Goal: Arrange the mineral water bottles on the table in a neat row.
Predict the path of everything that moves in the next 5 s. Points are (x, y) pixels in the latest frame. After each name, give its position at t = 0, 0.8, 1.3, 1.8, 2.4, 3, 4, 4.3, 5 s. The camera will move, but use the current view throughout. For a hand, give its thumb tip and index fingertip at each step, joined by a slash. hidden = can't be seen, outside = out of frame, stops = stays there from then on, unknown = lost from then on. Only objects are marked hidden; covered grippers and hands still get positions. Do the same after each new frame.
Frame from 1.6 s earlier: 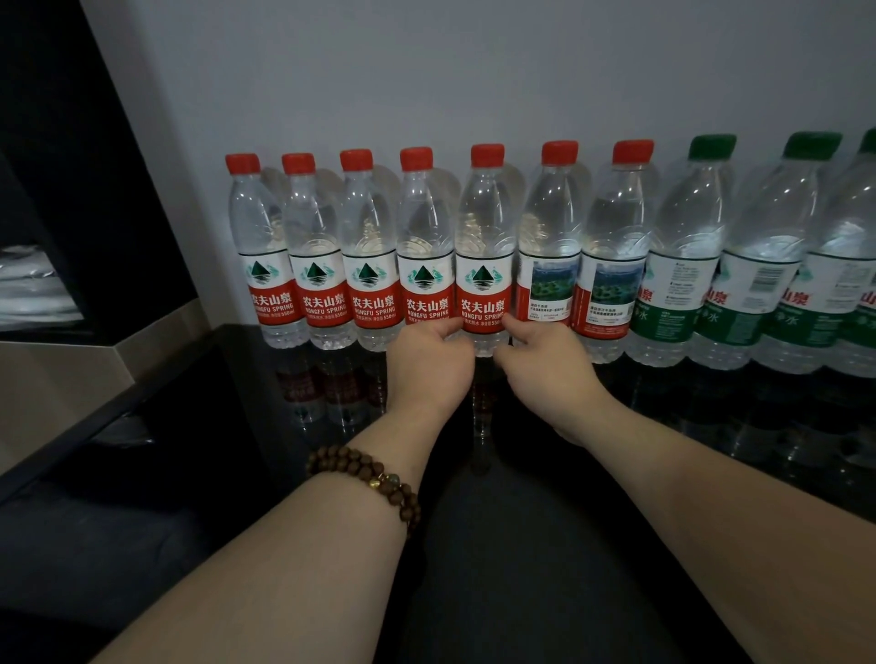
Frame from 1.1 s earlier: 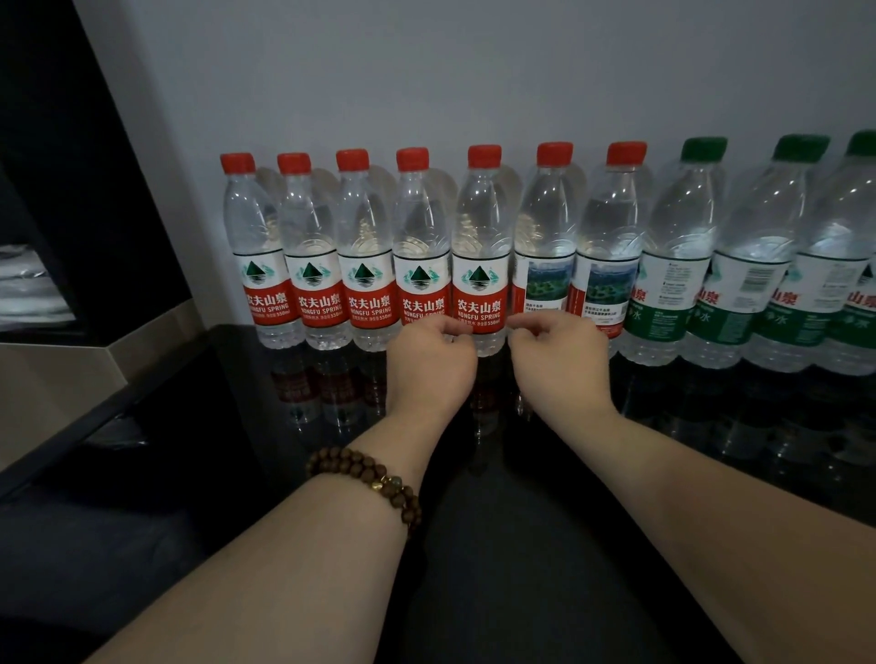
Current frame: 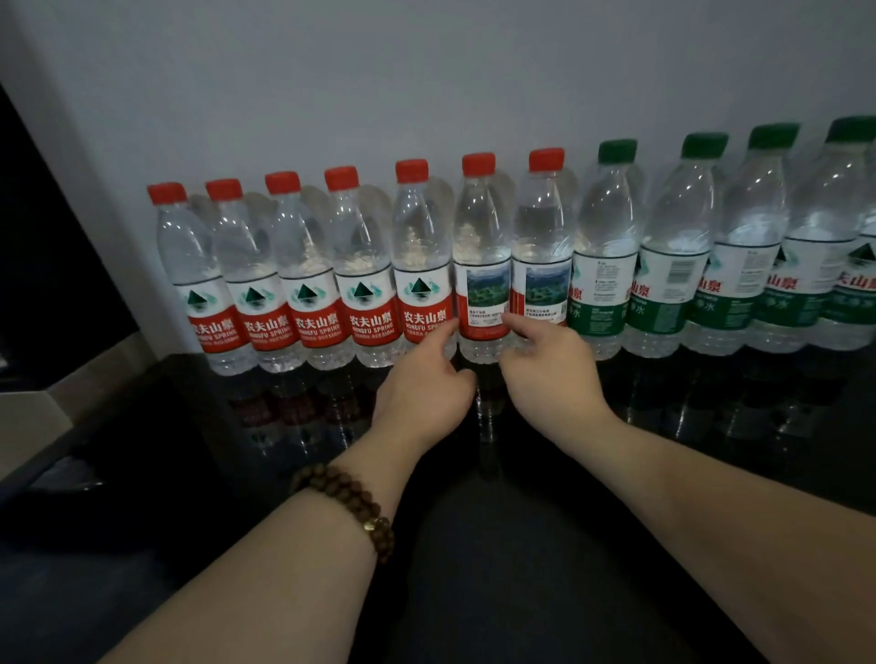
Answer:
right hand: (512, 351)/(504, 307) (495, 364)/(484, 319) (491, 362)/(488, 310) (496, 354)/(488, 315) (500, 352)/(490, 306) (486, 359)/(494, 299) (492, 358)/(486, 304) (496, 355)/(493, 312) (492, 362)/(483, 346)

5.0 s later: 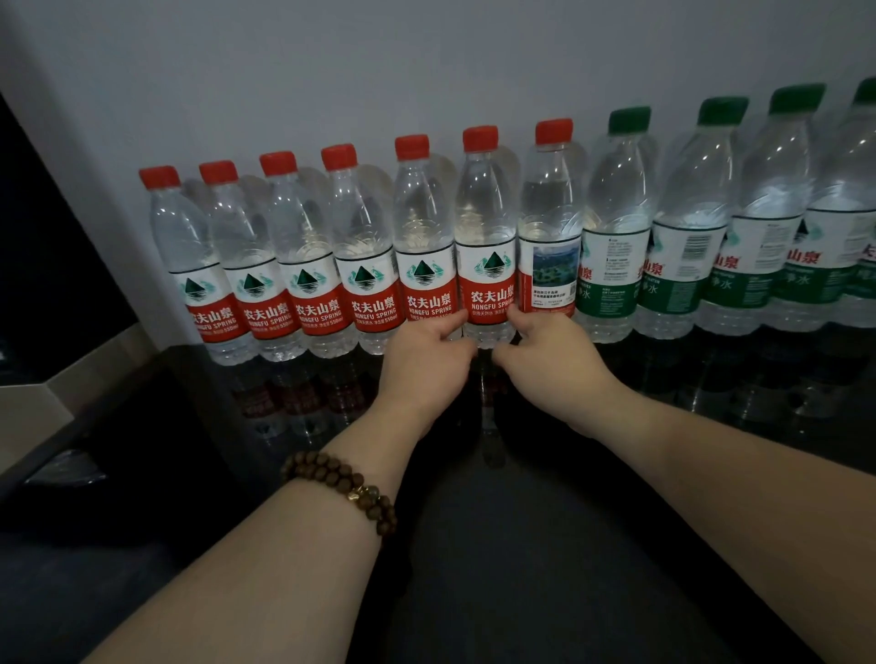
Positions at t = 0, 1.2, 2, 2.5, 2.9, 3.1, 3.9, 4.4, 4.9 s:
left hand: (475, 342)/(466, 303) (544, 371)/(537, 313) (567, 354)/(564, 288) (557, 347)/(560, 290) (555, 354)/(543, 294) (544, 341)/(535, 292) (541, 348)/(528, 288) (543, 345)/(529, 284) (543, 339)/(533, 292)
right hand: (499, 346)/(489, 330) (590, 330)/(586, 320) (580, 330)/(562, 286) (579, 334)/(561, 286) (568, 339)/(553, 285) (572, 338)/(556, 284) (569, 337)/(561, 282) (572, 335)/(558, 286) (576, 333)/(558, 290)

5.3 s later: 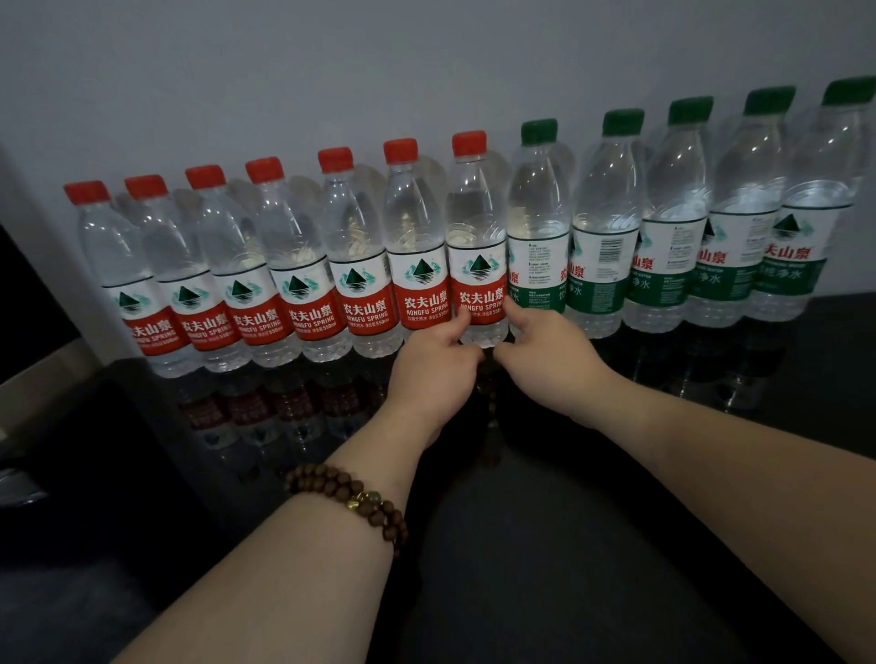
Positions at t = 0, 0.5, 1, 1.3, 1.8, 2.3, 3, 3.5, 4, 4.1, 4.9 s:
left hand: (476, 346)/(466, 302) (470, 347)/(464, 302) (496, 328)/(507, 309) (515, 342)/(523, 331) (531, 343)/(529, 320) (550, 355)/(529, 289) (548, 349)/(551, 288) (540, 344)/(534, 295) (540, 345)/(535, 301) (544, 348)/(528, 293) (538, 330)/(538, 301)
right hand: (499, 343)/(479, 297) (500, 339)/(497, 291) (588, 307)/(563, 308) (597, 344)/(583, 334) (589, 326)/(570, 317) (565, 341)/(557, 287) (567, 340)/(559, 287) (569, 345)/(559, 286) (569, 344)/(560, 290) (569, 345)/(558, 292) (614, 307)/(588, 294)

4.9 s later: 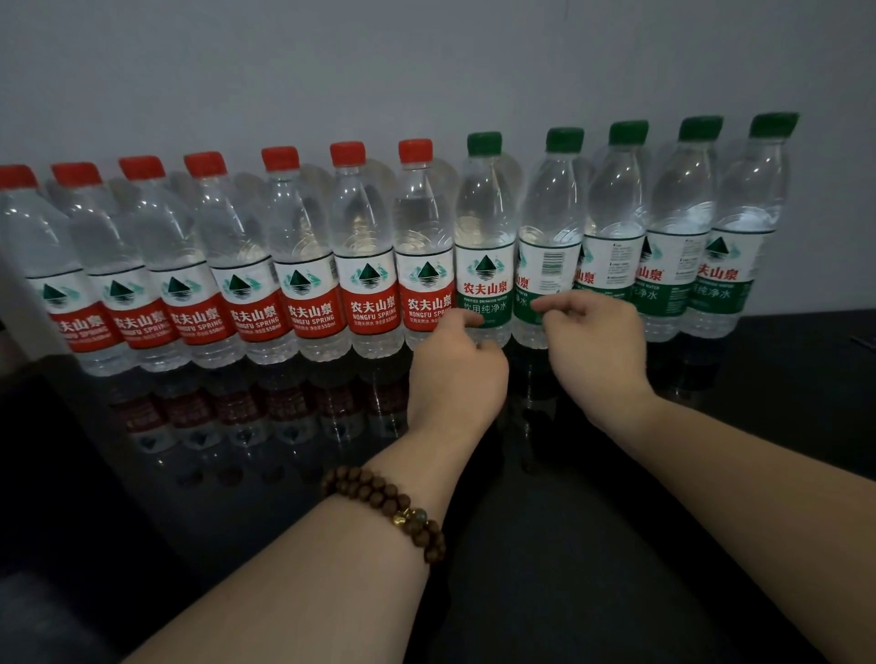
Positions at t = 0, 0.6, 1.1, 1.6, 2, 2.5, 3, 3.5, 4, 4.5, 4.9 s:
left hand: (481, 339)/(483, 311) (530, 358)/(514, 305) (532, 382)/(524, 308) (530, 390)/(526, 305) (520, 378)/(511, 310) (520, 375)/(503, 309) (515, 378)/(503, 309) (526, 392)/(518, 300) (532, 390)/(522, 298) (522, 373)/(520, 312) (532, 373)/(531, 306)
right hand: (555, 318)/(530, 305) (525, 314)/(555, 331) (553, 309)/(577, 312) (561, 314)/(558, 318) (542, 305)/(575, 305) (536, 326)/(562, 319) (535, 311)/(558, 318) (540, 321)/(549, 320) (568, 325)/(547, 314) (585, 317)/(563, 305) (569, 331)/(542, 308)

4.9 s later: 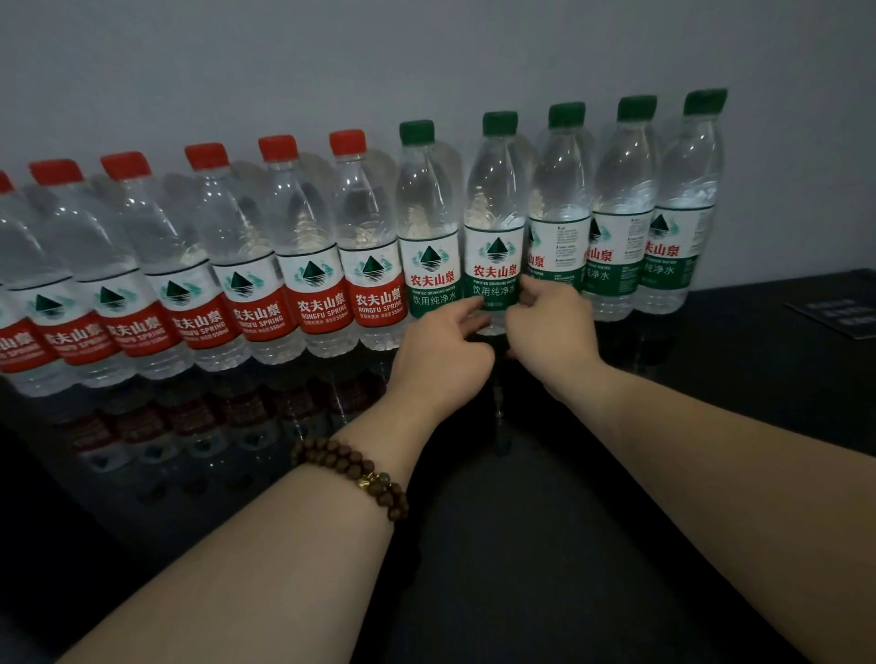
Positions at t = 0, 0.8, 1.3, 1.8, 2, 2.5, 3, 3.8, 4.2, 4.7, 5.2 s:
left hand: (482, 360)/(481, 293) (490, 352)/(476, 289) (502, 329)/(509, 305) (488, 346)/(488, 301) (486, 343)/(485, 299) (520, 355)/(528, 356) (552, 347)/(549, 293) (554, 360)/(541, 280) (557, 355)/(543, 274) (558, 355)/(538, 276) (567, 344)/(580, 309)
right hand: (520, 316)/(493, 295) (506, 307)/(496, 267) (584, 300)/(570, 279) (531, 305)/(515, 284) (525, 308)/(511, 283) (585, 343)/(564, 324) (589, 318)/(570, 291) (591, 327)/(568, 288) (593, 331)/(569, 284) (594, 335)/(572, 287) (663, 295)/(648, 257)

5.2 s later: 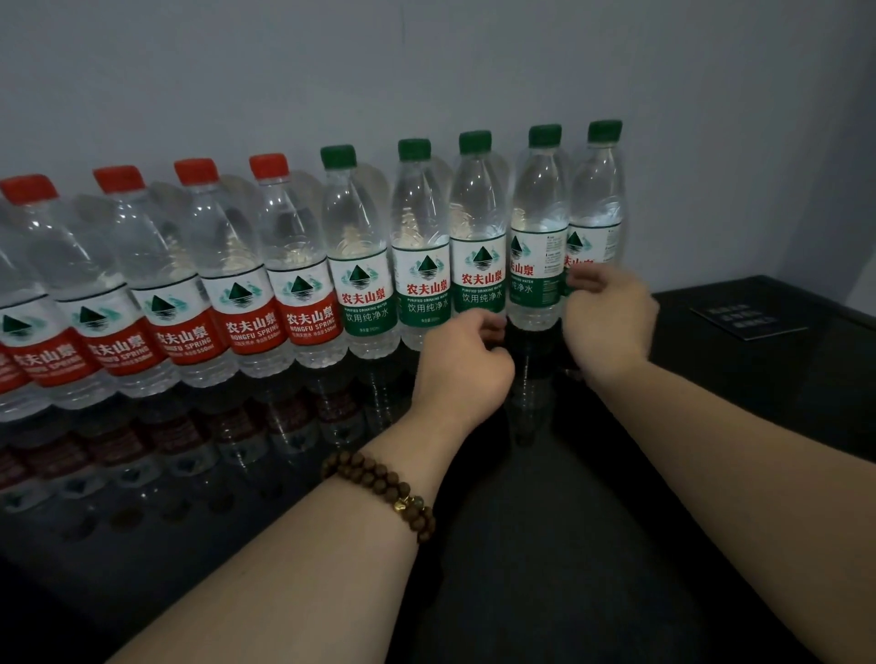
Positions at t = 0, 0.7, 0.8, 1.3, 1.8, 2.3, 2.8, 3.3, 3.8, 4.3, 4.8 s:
left hand: (493, 355)/(505, 320) (538, 343)/(533, 298) (540, 347)/(536, 282) (543, 343)/(539, 283) (544, 338)/(577, 288) (542, 338)/(552, 283) (539, 342)/(550, 308) (553, 340)/(554, 301) (551, 337)/(542, 296) (531, 304)/(527, 315) (483, 300)/(490, 319)
right hand: (579, 306)/(567, 270) (576, 307)/(557, 287) (577, 307)/(558, 285) (564, 311)/(557, 273) (556, 310)/(549, 279) (559, 313)/(544, 287) (596, 303)/(592, 289) (567, 298)/(573, 272) (578, 297)/(579, 264) (575, 293)/(593, 292) (535, 312)/(539, 316)

